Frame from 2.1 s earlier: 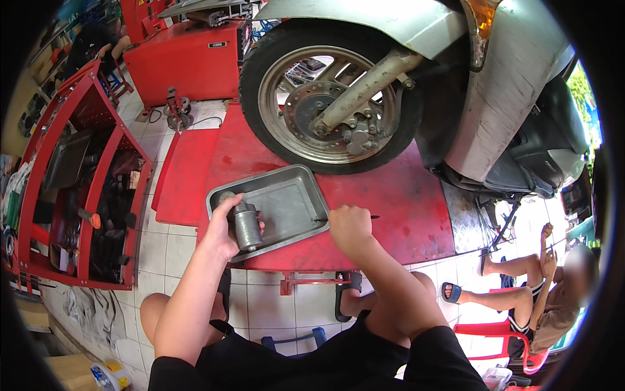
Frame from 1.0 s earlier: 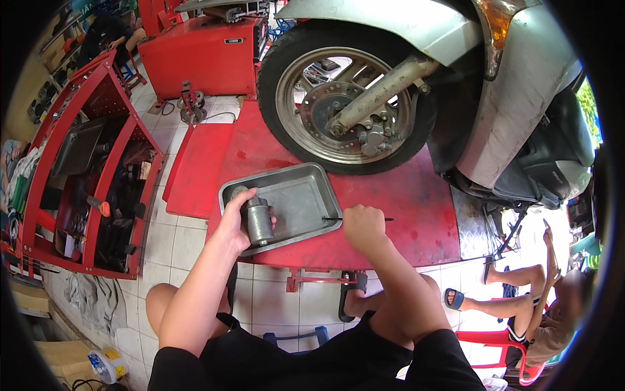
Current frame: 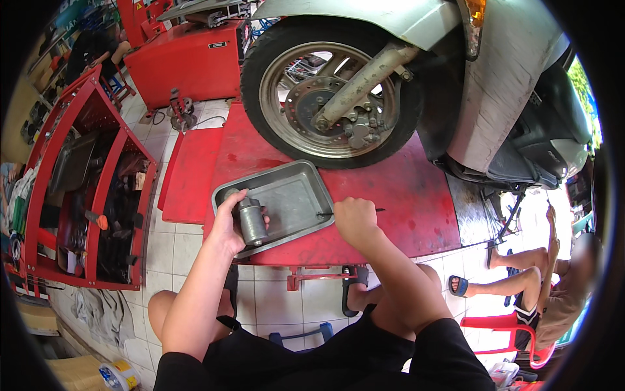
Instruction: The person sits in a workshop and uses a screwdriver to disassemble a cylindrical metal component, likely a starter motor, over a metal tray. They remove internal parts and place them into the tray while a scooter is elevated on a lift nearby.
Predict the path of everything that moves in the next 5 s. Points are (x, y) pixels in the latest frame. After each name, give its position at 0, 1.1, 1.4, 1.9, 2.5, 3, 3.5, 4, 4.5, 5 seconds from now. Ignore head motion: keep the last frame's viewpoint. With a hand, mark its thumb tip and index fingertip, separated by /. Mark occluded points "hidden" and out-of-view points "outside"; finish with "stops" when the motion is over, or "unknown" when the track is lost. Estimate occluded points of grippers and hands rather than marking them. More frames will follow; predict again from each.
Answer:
cylindrical metal starter motor housing: (252, 222) (260, 220) (256, 208) (279, 202) (246, 221) (239, 235) (245, 239) (253, 252) stops
long black screwdriver: (351, 212) (352, 213) (313, 199) (309, 206) (307, 224) (290, 237) (325, 232) (329, 247) (326, 250) (325, 251)
left hand: (243, 189)/(258, 203) (247, 189)/(264, 202) (234, 179)/(260, 180) (275, 200)/(263, 181) (215, 190)/(249, 198) (222, 207)/(240, 211) (221, 209)/(254, 215) (243, 215)/(260, 224) stops
right hand: (345, 219)/(344, 216) (349, 220)/(348, 219) (307, 220)/(310, 212) (281, 231)/(293, 219) (290, 233)/(296, 210) (304, 244)/(300, 239) (325, 239)/(308, 222) (321, 237)/(312, 241) (312, 243)/(311, 245) (310, 243)/(311, 242)

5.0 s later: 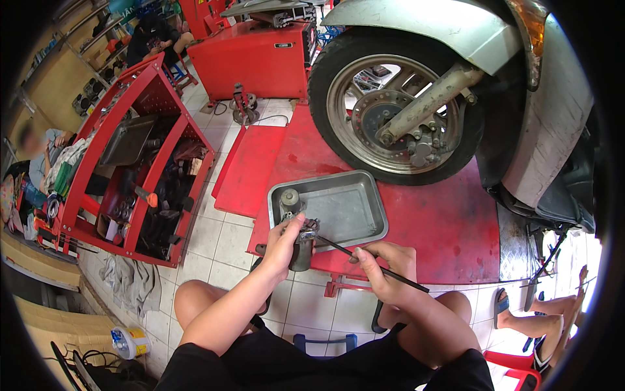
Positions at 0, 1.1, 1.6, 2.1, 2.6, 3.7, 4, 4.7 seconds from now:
cylindrical metal starter motor housing: (302, 251) (300, 251) (300, 256) (310, 255) (320, 263) (320, 260) (322, 250) (346, 227)
long black screwdriver: (372, 264) (370, 265) (369, 271) (376, 237) (383, 225) (379, 227) (383, 211) (401, 230)
left hand: (300, 213)/(309, 227) (306, 216)/(307, 222) (309, 219)/(311, 230) (308, 219)/(321, 239) (321, 227)/(331, 248) (321, 226)/(331, 246) (321, 216)/(332, 235) (360, 199)/(355, 216)
right hand: (359, 254)/(360, 253) (356, 260)/(358, 255) (351, 270)/(352, 260) (355, 242)/(356, 229) (361, 232)/(360, 220) (363, 232)/(361, 225) (367, 219)/(365, 209) (390, 229)/(388, 222)

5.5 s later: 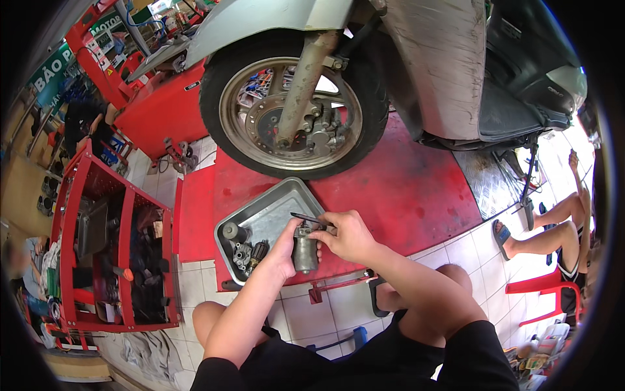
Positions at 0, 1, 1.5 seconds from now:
cylindrical metal starter motor housing: (305, 250) (363, 209) (317, 246)
long black screwdriver: (317, 221) (359, 186) (326, 211)
left hand: (300, 215)/(318, 231) (331, 182)/(350, 191) (300, 213)/(322, 221)
right hand: (315, 236)/(319, 229) (347, 196)/(349, 191) (318, 225)/(325, 211)

